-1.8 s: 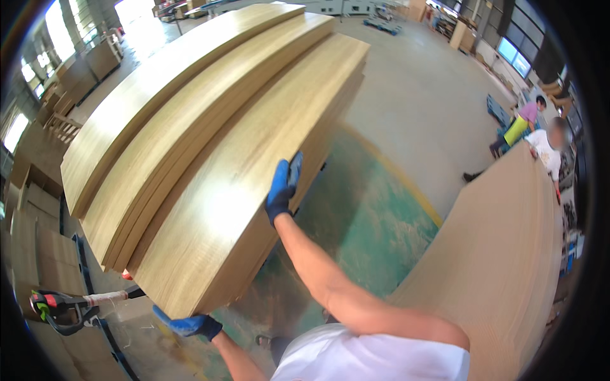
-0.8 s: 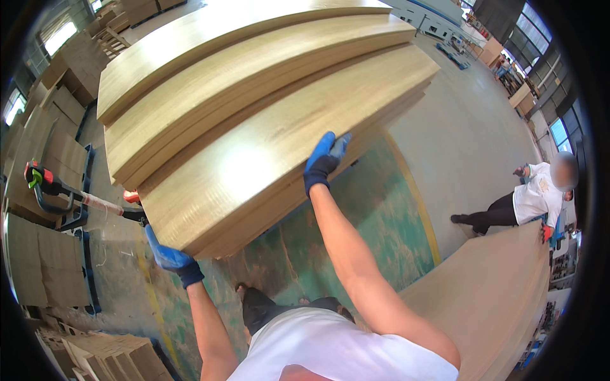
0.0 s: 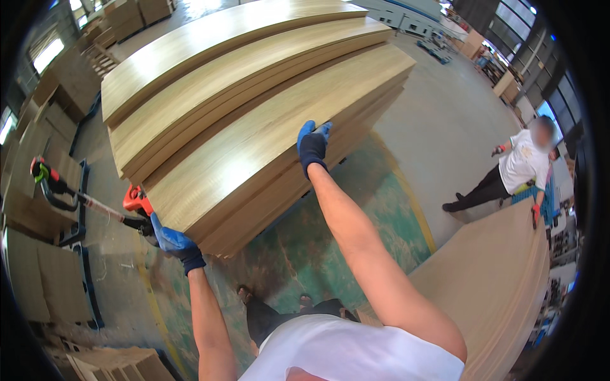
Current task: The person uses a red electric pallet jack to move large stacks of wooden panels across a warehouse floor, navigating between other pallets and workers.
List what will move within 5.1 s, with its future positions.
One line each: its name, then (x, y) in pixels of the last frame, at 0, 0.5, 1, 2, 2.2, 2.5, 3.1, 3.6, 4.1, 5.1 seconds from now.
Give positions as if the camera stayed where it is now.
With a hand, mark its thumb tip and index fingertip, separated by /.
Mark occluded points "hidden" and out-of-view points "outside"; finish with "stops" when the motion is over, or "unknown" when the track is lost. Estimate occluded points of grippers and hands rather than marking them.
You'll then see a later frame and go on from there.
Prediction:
red electric pallet jack: (138, 210) (138, 210) (138, 210) (138, 210) (138, 210) (138, 210) (136, 214) (130, 215) (119, 218) (152, 218)
left hand: (163, 227)/(153, 214) (176, 216)/(163, 208) (190, 239)/(182, 230) (80, 233)/(81, 226) (63, 189)/(62, 182) (51, 150)/(50, 144) (52, 173)/(55, 167) (44, 219)/(47, 215) (42, 213)/(45, 224) (100, 312)/(105, 319)
right hand: (313, 120)/(331, 123) (322, 125)/(333, 123) (310, 140)/(309, 139) (252, 192)/(280, 184) (253, 216)/(266, 209) (243, 209)/(267, 212) (238, 208)/(264, 208) (199, 237)/(210, 227) (55, 268)/(60, 255) (128, 345)/(136, 334)

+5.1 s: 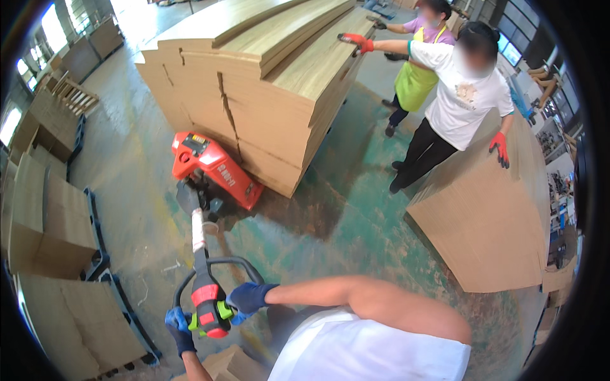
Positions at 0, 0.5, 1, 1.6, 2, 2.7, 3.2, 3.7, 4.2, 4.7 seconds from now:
red electric pallet jack: (208, 179) (210, 173) (208, 175) (208, 182) (204, 186) (206, 193) (210, 200) (213, 210) (211, 218) (221, 228)
large stack of wooden panels: (253, 86) (253, 86) (253, 86) (247, 89) (225, 103) (216, 137) (234, 131) (229, 158) (215, 202) (227, 228)
left hand: (179, 310)/(187, 317) (179, 309)/(184, 309) (182, 311)/(188, 311) (197, 323)/(208, 329) (209, 326)/(219, 331) (219, 327)/(231, 332) (238, 345)/(248, 348) (237, 360)/(249, 361) (237, 361)/(248, 360) (250, 374)/(261, 372)
right hand: (237, 324)/(238, 307) (242, 323)/(240, 306) (247, 324)/(243, 307) (262, 329)/(256, 314) (271, 327)/(266, 313) (282, 324)/(277, 308) (303, 338)/(296, 324) (303, 356)/(299, 342) (302, 358)/(296, 343) (315, 368)/(307, 354)

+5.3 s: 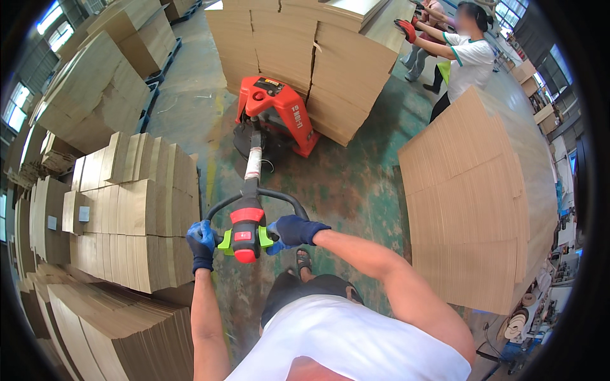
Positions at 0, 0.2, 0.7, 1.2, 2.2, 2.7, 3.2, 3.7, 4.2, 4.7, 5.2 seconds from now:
red electric pallet jack: (269, 116) (267, 123) (274, 143) (279, 168) (290, 247) (296, 275) (300, 307) (310, 338) (318, 360) outside outside
large stack of wooden panels: (305, 52) (303, 55) (303, 71) (307, 93) (324, 169) (334, 209) (343, 254) (351, 308) (357, 346) (358, 380) outside
left hand: (205, 221)/(214, 232) (203, 225)/(213, 236) (201, 242)/(208, 249) (198, 274)/(207, 278) (220, 333)/(229, 336) (227, 350)/(235, 351) (243, 368)/(252, 370) (261, 380)/(267, 380) outside outside outside
right hand: (271, 254)/(274, 237) (270, 259)/(274, 242) (269, 280)/(272, 263) (271, 314)/(273, 295) (291, 360)/(293, 342) (296, 375)/(296, 359) outside/(308, 370) outside/(323, 380) outside outside outside

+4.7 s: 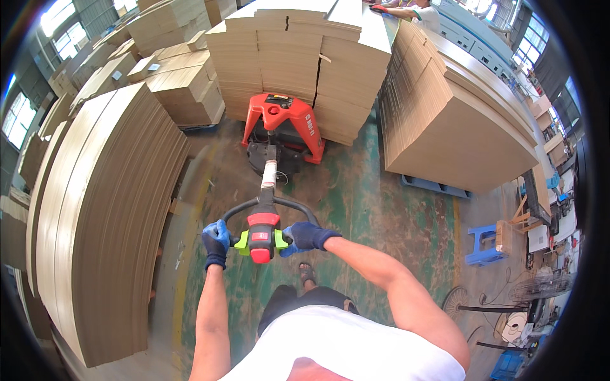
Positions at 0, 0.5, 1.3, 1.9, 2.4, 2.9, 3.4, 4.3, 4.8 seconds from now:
red electric pallet jack: (279, 129) (280, 155) (282, 205) (278, 266) (282, 304) (278, 340) (273, 370) outside outside
large stack of wooden panels: (300, 62) (302, 78) (303, 120) (301, 180) (300, 241) (293, 304) (283, 359) outside outside
left hand: (219, 220)/(225, 229) (219, 242)/(228, 256) (216, 289)/(225, 300) (220, 330)/(228, 337) (219, 356)/(227, 362) (215, 376)/(222, 376) outside outside outside
right hand: (283, 256)/(286, 242) (282, 282)/(286, 268) (279, 326)/(284, 310) (282, 366)/(287, 351) outside/(281, 374) outside outside outside outside

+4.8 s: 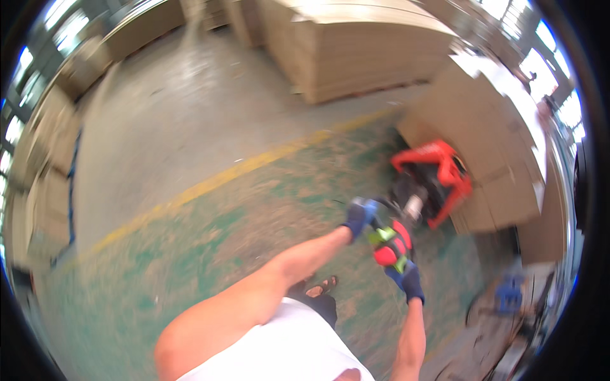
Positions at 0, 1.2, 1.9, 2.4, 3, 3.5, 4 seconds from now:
red electric pallet jack: (431, 183) (378, 231) (307, 268) (228, 295) (193, 327) (181, 343) (157, 354)
large stack of wooden panels: (481, 143) (430, 146) (351, 198) (281, 287) (222, 349) (202, 376) outside
left hand: (371, 199)/(366, 203) (190, 283)/(194, 286) (149, 310)/(155, 314) (132, 327)/(134, 328) (106, 309)/(110, 307) (112, 308)/(116, 303) (116, 317)/(117, 314)
right hand: (386, 266)/(394, 261) (345, 293)/(349, 292) (284, 310)/(287, 309) (207, 338)/(214, 333) (161, 347)/(177, 345) (146, 348)/(159, 345) (134, 355)/(146, 355)

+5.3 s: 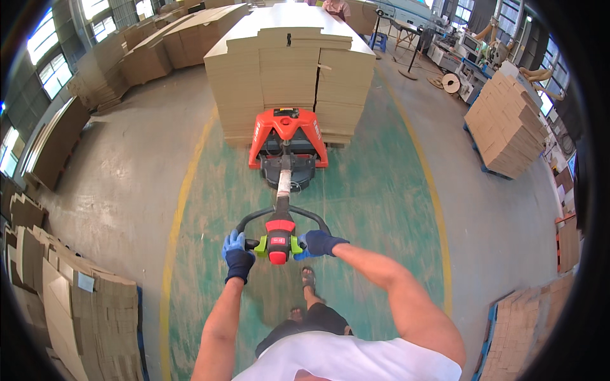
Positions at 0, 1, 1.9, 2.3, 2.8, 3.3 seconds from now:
red electric pallet jack: (287, 141) (283, 187) (276, 242) (271, 263) (259, 296) (239, 322)
large stack of wooden panels: (291, 71) (287, 104) (279, 152) (275, 179) (258, 228) (232, 276)
left hand: (247, 246)/(245, 235) (231, 294)/(227, 281) (224, 335)/(218, 323) (217, 349)/(210, 338) (212, 367)/(207, 358) (218, 380)/(206, 372)
right hand: (298, 259)/(302, 247) (279, 312)/(283, 301) (269, 356)/(274, 344) (258, 374)/(263, 362) outside/(260, 376) (259, 380)/(264, 368)

